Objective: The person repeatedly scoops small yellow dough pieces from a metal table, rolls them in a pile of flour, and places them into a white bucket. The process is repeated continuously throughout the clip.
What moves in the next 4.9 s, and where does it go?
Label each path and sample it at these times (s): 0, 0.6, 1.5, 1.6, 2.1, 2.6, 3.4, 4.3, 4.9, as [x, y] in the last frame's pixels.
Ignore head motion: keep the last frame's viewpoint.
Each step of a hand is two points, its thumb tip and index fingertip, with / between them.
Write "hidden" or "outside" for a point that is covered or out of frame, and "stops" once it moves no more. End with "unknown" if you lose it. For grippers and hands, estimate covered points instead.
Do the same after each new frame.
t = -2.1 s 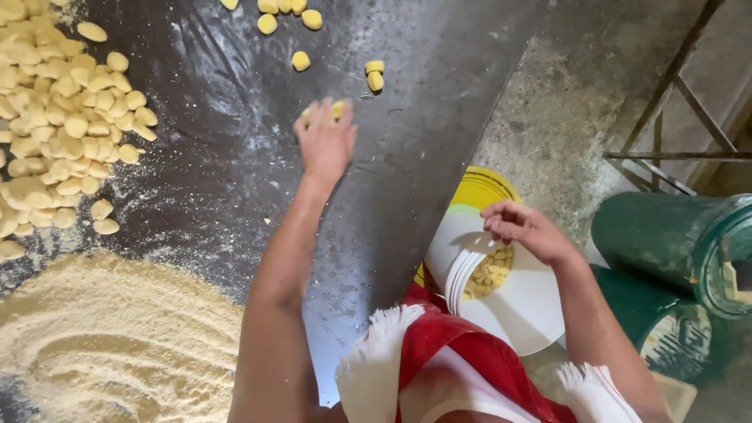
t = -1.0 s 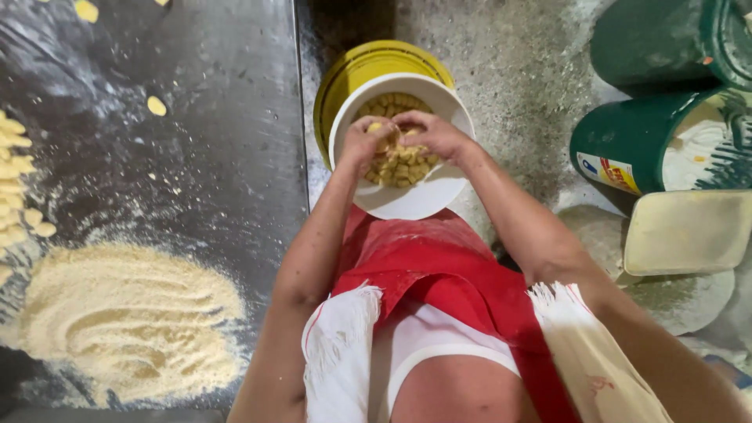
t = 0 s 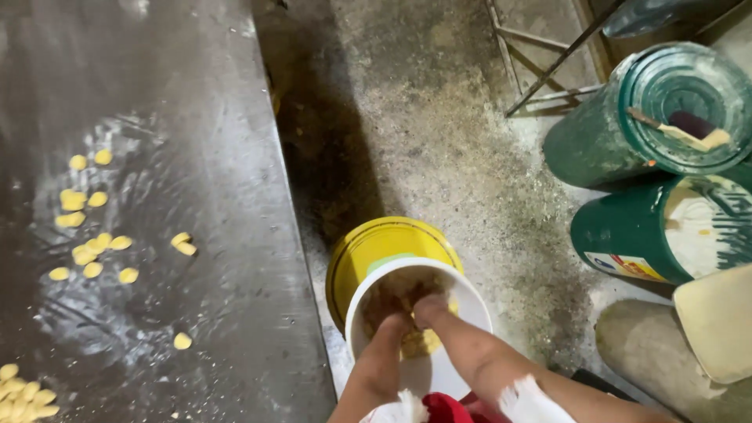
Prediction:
handful of yellow dough pieces: hidden [414, 329] [400, 348] [405, 346] [411, 338] [425, 348] [423, 330] [435, 331] [433, 318]
left hand: [406, 314]/[401, 303] [403, 312]/[396, 302] [404, 317]/[394, 308] [404, 324]/[394, 315] [406, 307]/[395, 300] [410, 326]/[397, 320] [406, 292]/[400, 295] [417, 294]/[414, 298] [406, 284]/[399, 284]
right hand: [423, 327]/[426, 319] [411, 317]/[415, 312] [423, 306]/[422, 305] [431, 308]/[428, 308] [414, 312]/[416, 311] [470, 315]/[453, 310] [411, 297]/[402, 305] [414, 304]/[411, 312] [431, 284]/[432, 289]

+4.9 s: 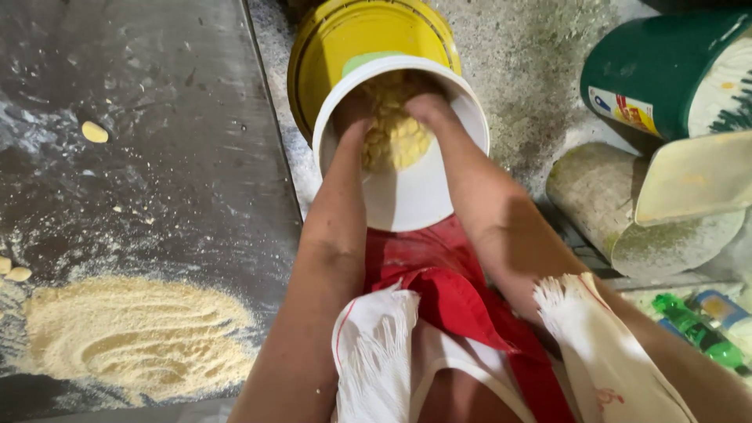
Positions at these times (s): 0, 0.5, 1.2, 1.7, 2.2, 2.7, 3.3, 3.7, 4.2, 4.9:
handful of yellow dough pieces: [397, 136] [399, 142] [393, 157] [398, 112] [396, 132] [404, 119] [399, 127] [394, 144] [408, 145] [377, 192]
left hand: [373, 91]/[364, 89] [386, 110]/[389, 116] [383, 118]/[381, 122] [383, 85]/[387, 91] [396, 107]/[401, 115] [398, 111]/[402, 117] [378, 106]/[372, 97] [385, 113]/[388, 119] [409, 118]/[419, 116] [371, 187]/[373, 165]
right hand: [404, 94]/[404, 101] [394, 123]/[386, 133] [383, 129]/[371, 139] [413, 87]/[404, 88] [391, 115]/[383, 124] [399, 102]/[400, 108] [412, 92]/[414, 93] [396, 116]/[377, 130] [415, 104]/[392, 113] [378, 160]/[358, 169]

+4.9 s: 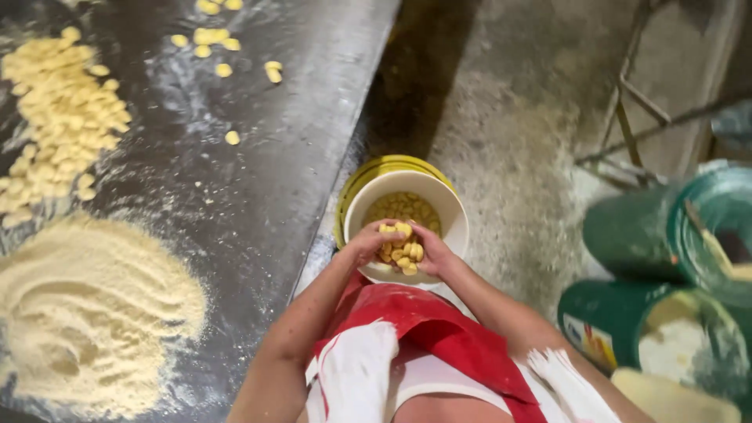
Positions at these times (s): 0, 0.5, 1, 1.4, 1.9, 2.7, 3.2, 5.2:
handful of yellow dough pieces: [402, 247] [428, 259] [435, 256] [432, 257] [433, 257] [438, 239] [441, 226] [191, 254]
left hand: [402, 234]/[405, 227] [434, 252]/[435, 239] [446, 253]/[445, 237] [444, 253]/[443, 237] [443, 251]/[443, 236] [436, 249]/[440, 221] [447, 234]/[446, 210] [139, 253]/[130, 245]
right hand: [411, 222]/[393, 227] [428, 248]/[412, 254] [428, 254]/[416, 256] [422, 257]/[413, 259] [420, 257]/[412, 257] [444, 226]/[430, 223] [442, 211]/[434, 208] [198, 227]/[201, 223]

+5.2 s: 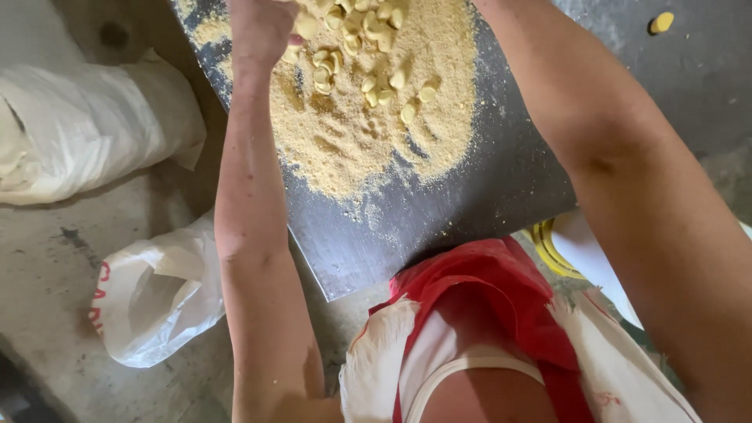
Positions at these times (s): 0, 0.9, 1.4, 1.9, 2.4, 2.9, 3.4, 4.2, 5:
handful of yellow dough pieces: hidden hidden [594, 160] [657, 170] [678, 176] [695, 183] [684, 191] [690, 194] [705, 194]
left hand: [295, 4]/outside [706, 180]/[748, 164] [607, 126]/[593, 112] [662, 124]/[633, 140] [709, 175]/[703, 168] [748, 153]/[731, 161] [733, 167]/[720, 173] [741, 178]/[733, 180] [750, 179]/[743, 177]
right hand: [402, 13]/[403, 5] [698, 163]/[699, 150] [665, 140]/[676, 131] outside [728, 178]/[707, 162] outside/[737, 166] [745, 195]/[724, 175] [743, 198]/[723, 173] outside/[746, 177]

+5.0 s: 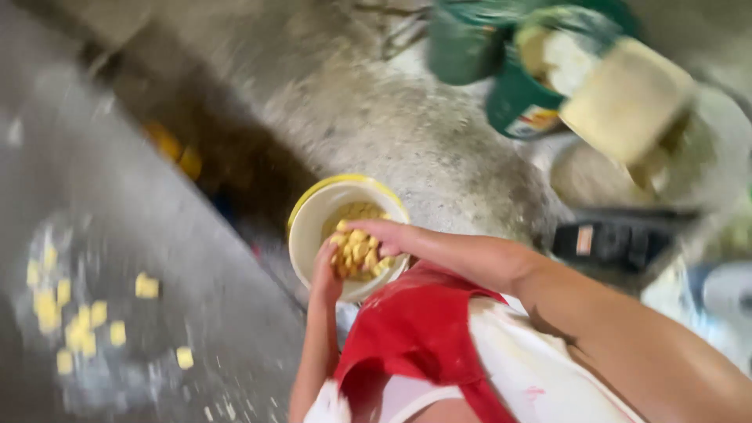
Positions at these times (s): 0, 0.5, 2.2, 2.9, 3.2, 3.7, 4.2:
handful of yellow dough pieces: [357, 251] [358, 249] outside hidden hidden hidden hidden
handful of yellow dough pieces: hidden hidden hidden hidden hidden [372, 292] [338, 291]
left hand: [335, 243]/[343, 232] [337, 246]/[340, 236] outside [294, 377]/[284, 367] [342, 280]/[333, 272] [351, 274]/[351, 280] [322, 276]/[337, 278]
right hand: [344, 226]/[338, 239] [333, 245]/[328, 255] outside [323, 297]/[319, 293] [344, 273]/[349, 262] [349, 278]/[349, 270] [315, 275]/[318, 277]

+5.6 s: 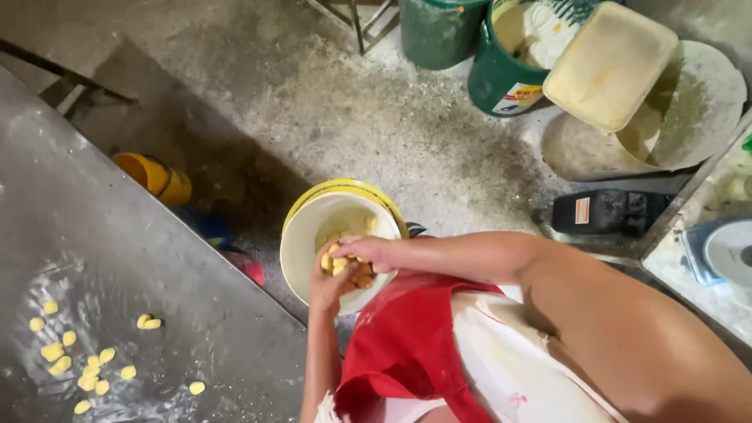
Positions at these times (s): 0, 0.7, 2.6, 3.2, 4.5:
handful of yellow dough pieces: [344, 264] [344, 276] outside hidden hidden
handful of yellow dough pieces: hidden hidden hidden [345, 275] [383, 289]
left hand: [354, 268]/[336, 244] [354, 277]/[330, 258] outside [330, 323]/[315, 310] [371, 305]/[370, 295]

